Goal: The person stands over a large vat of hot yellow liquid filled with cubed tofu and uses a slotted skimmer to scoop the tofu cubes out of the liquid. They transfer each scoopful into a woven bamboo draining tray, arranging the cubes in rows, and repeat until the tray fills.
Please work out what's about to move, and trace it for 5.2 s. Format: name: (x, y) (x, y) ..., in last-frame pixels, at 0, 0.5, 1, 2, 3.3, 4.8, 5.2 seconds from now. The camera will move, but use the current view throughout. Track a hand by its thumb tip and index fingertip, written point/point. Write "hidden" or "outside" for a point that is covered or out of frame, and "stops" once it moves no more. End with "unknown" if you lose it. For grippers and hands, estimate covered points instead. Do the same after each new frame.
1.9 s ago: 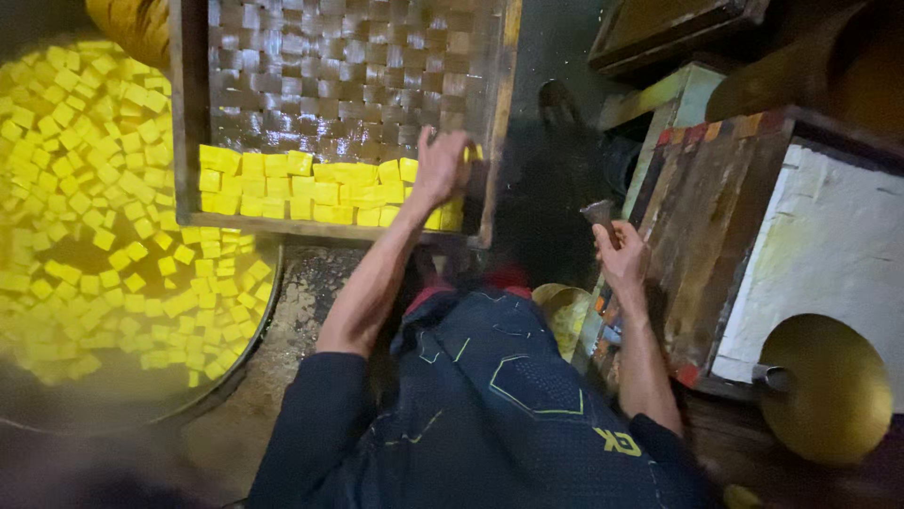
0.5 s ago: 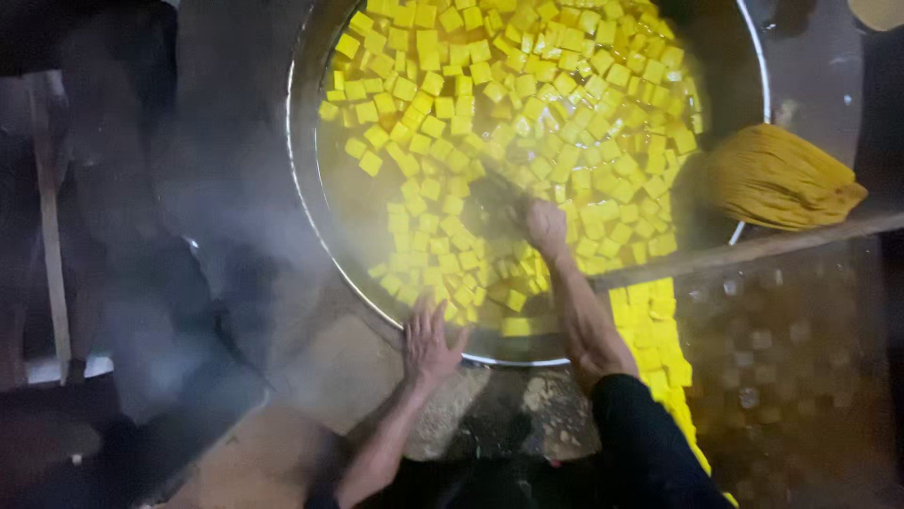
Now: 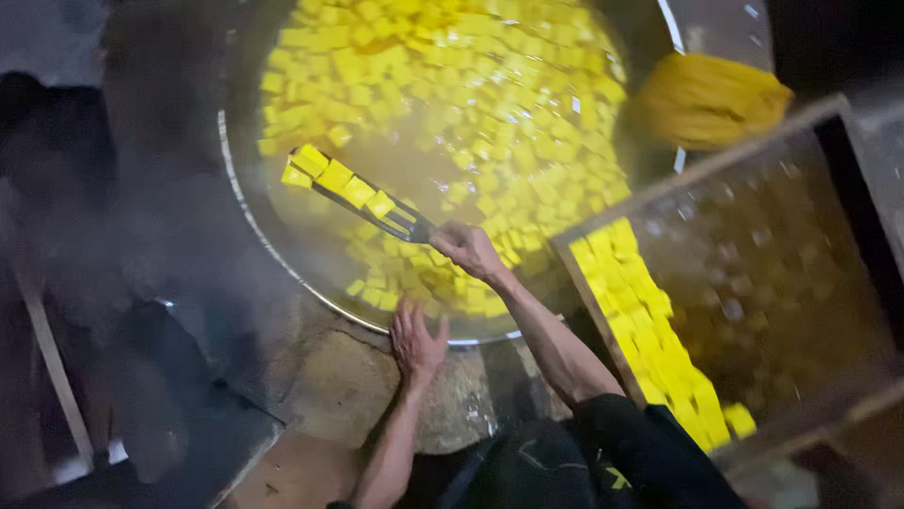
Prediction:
slotted metal skimmer: (379, 211) (458, 195) (461, 208) (440, 122) (708, 306) (386, 159) (400, 125)
scoopful of yellow tofu cubes: (336, 178) (455, 193) (465, 217) (432, 108) (644, 298) hidden hidden
left hand: (445, 316)/(419, 296) (435, 309)/(415, 291) (438, 312)/(398, 287) (420, 322)/(392, 299) (652, 291)/(657, 272) (444, 321)/(416, 299) (424, 321)/(399, 302)
right hand: (433, 240)/(438, 238) (471, 240)/(488, 235) (482, 256)/(494, 255) (481, 195)/(488, 193) (685, 376)/(705, 374) (389, 153)/(410, 162) (443, 194)/(448, 196)

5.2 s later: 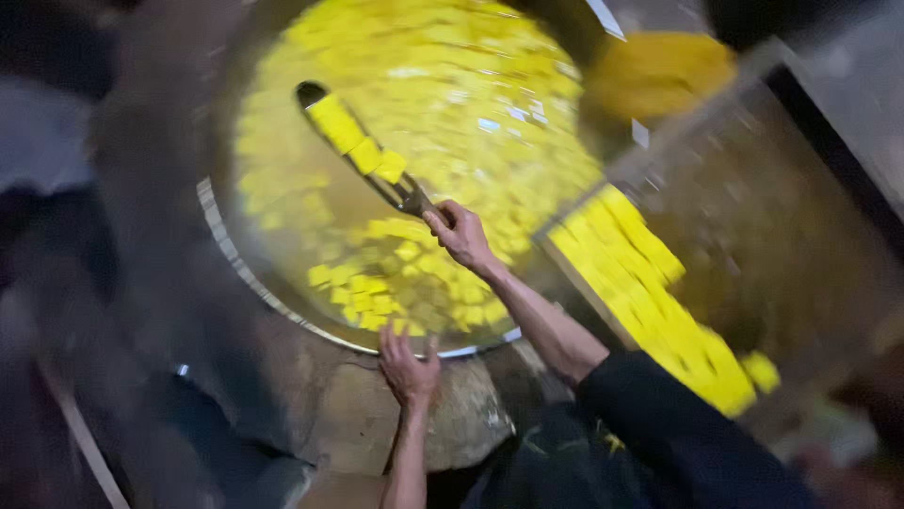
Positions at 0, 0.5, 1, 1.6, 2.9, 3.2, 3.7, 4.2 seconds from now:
slotted metal skimmer: (370, 156) (699, 300) (707, 335) (744, 376) (450, 243) (418, 189) (572, 226) (782, 395)
scoopful of yellow tofu cubes: (355, 139) (689, 275) (681, 306) (693, 321) hidden hidden hidden hidden
scoopful of yellow tofu cubes: hidden hidden hidden hidden hidden (403, 151) (552, 174) (739, 347)
left hand: (434, 339)/(406, 325) (441, 326)/(426, 313) (591, 320)/(592, 305) (673, 323)/(688, 301) (478, 333)/(450, 314) (478, 338)/(451, 320) (443, 348)/(423, 340) (542, 322)/(523, 295)
right hand: (425, 211)/(430, 212) (738, 358)/(750, 352) (746, 403)/(762, 405) (768, 454)/(788, 455) (473, 268)/(486, 277) (434, 224)/(441, 239) (608, 309)/(611, 301) (824, 463)/(845, 462)

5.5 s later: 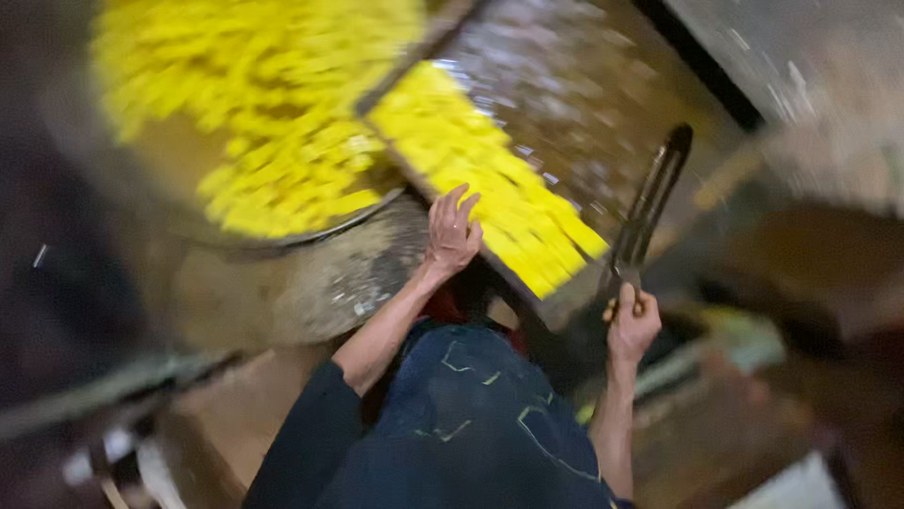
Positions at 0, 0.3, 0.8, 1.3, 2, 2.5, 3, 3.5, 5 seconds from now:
slotted metal skimmer: (648, 212) (383, 111) (315, 118) (188, 49) (512, 122) (538, 135) (340, 72) (254, 160) (545, 188)
scoopful of yellow tofu cubes: hidden hidden hidden (171, 34) (493, 92) (463, 104) hidden hidden hidden
left hand: (474, 220)/(474, 192) (305, 195)/(280, 180) (307, 213)/(283, 203) (310, 223)/(292, 215) (315, 165)/(305, 149) (500, 145)/(502, 114) (311, 176)/(286, 157) (291, 216)/(264, 206) (322, 180)/(314, 167)
right hand: (625, 286)/(622, 291) (433, 184)/(435, 184) (326, 135)/(352, 137) (236, 92)/(255, 107) (534, 169)/(555, 168) (539, 199)/(558, 202) (392, 145)/(395, 150) (276, 180)/(301, 188) (579, 238)/(600, 237)

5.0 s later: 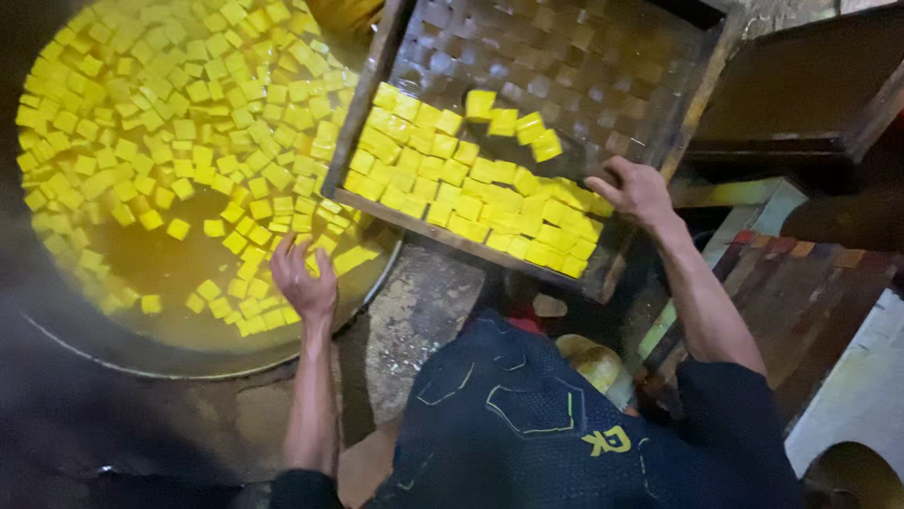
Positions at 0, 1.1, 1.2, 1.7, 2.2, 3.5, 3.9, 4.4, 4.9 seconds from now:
slotted metal skimmer: (534, 148) (618, 117) (634, 117) (309, 165) (264, 210) (607, 171) (621, 178) (692, 198) (460, 94)
scoopful of yellow tofu cubes: (514, 124) (525, 169) (521, 172) hidden hidden hidden hidden hidden hidden
scoopful of yellow tofu cubes: hidden hidden hidden hidden hidden (599, 165) (583, 184) (558, 164) hidden
left hand: (321, 251)/(308, 242) (540, 182)/(554, 143) (538, 179)/(536, 160) (289, 283)/(256, 283) (303, 307)/(269, 307) (313, 281)/(299, 275) (487, 196)/(480, 181) (619, 184)/(615, 163) (315, 279)/(285, 281)
right hand: (591, 181)/(609, 169) (621, 199)/(634, 199) (628, 200)/(630, 203) (380, 210)/(388, 214) (293, 226)/(319, 216) (657, 224)/(674, 216) (661, 224)/(682, 219) (693, 259)/(692, 259) (509, 179)/(511, 188)

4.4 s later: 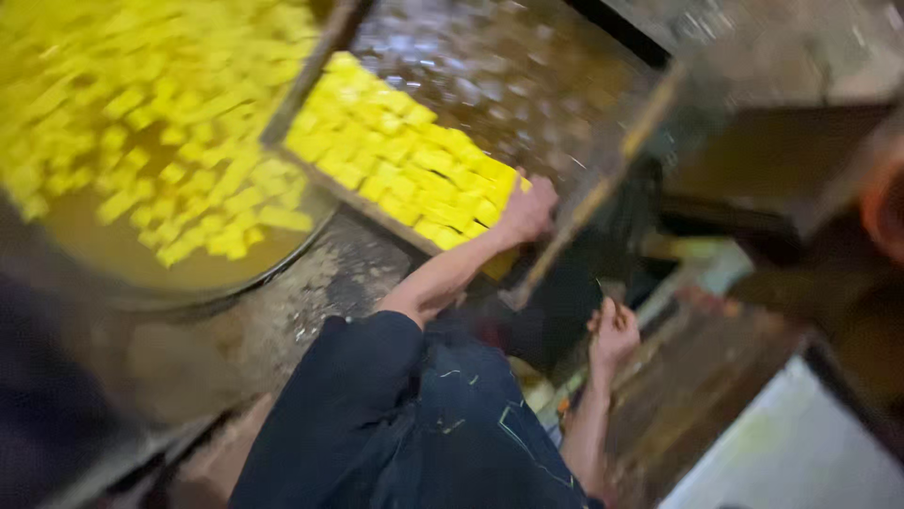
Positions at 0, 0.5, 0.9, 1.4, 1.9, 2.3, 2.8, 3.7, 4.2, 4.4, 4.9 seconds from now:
slotted metal skimmer: (621, 240) (411, 86) (208, 155) (107, 92) (192, 167) (112, 171) (306, 85) (435, 101) (477, 105) (461, 134) (208, 155)
scoopful of yellow tofu cubes: hidden hidden hidden (104, 78) (194, 163) (113, 169) (299, 70) (392, 93) (395, 84) (391, 92) hidden
left hand: (555, 211)/(555, 190) (236, 233)/(204, 228) (231, 256)/(194, 250) (242, 265)/(215, 262) (244, 266)/(222, 264) (239, 275)/(216, 271) (223, 285)/(205, 277) (360, 95)/(356, 72) (352, 118)/(362, 74) (289, 172)/(274, 133) (242, 249)/(210, 237)
right hand: (611, 299)/(613, 299) (443, 178)/(445, 188) (237, 172)/(264, 182) (135, 112)/(164, 112) (231, 178)/(255, 177) (158, 187)/(178, 190) (380, 147)/(388, 142) (475, 154)/(492, 149) (504, 170)/(520, 168) (491, 178)/(505, 172) (270, 181)/(286, 186)

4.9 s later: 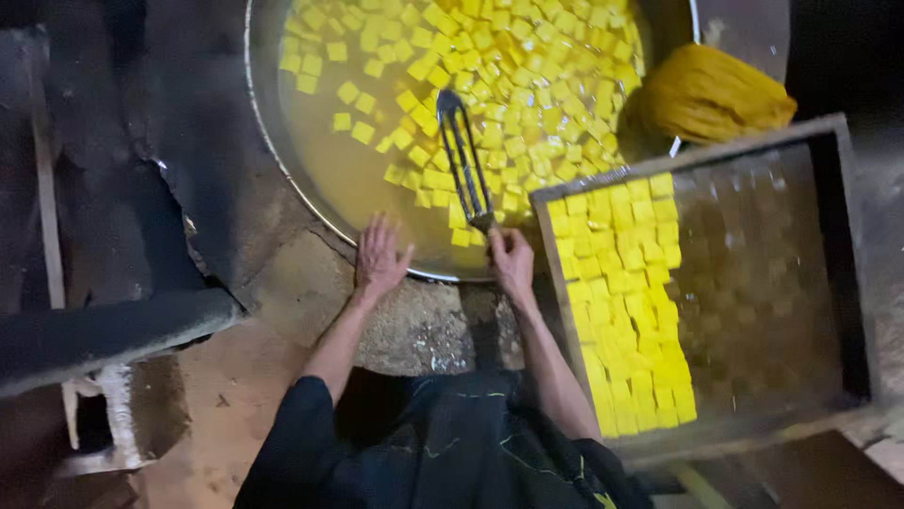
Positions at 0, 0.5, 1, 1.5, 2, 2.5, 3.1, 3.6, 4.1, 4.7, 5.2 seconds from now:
slotted metal skimmer: (465, 165) (459, 176) (387, 65) (428, 122) (420, 129) (506, 46) (696, 336) (697, 357) (720, 395) (703, 377) (460, 168)
scoopful of yellow tofu cubes: hidden hidden (389, 62) (433, 123) (425, 123) (512, 24) (699, 311) (668, 324) (680, 336) hidden hidden
left hand: (415, 245)/(399, 213) (423, 259)/(405, 234) (420, 256)/(405, 234) (416, 260)/(402, 240) (411, 261)/(399, 239) (391, 260)/(376, 240) (447, 252)/(443, 235) (649, 306)/(668, 294) (681, 328)/(712, 311) (561, 290)/(567, 261) (422, 249)/(401, 220)
right hand: (493, 227)/(495, 234) (478, 218)/(494, 227) (407, 105)/(428, 110) (446, 173)/(455, 186) (418, 161)/(418, 185) (484, 124)/(485, 129) (701, 404)/(715, 406) (688, 419)/(705, 423) (694, 465)/(711, 473) (688, 451)/(706, 456) (480, 217)/(479, 239)

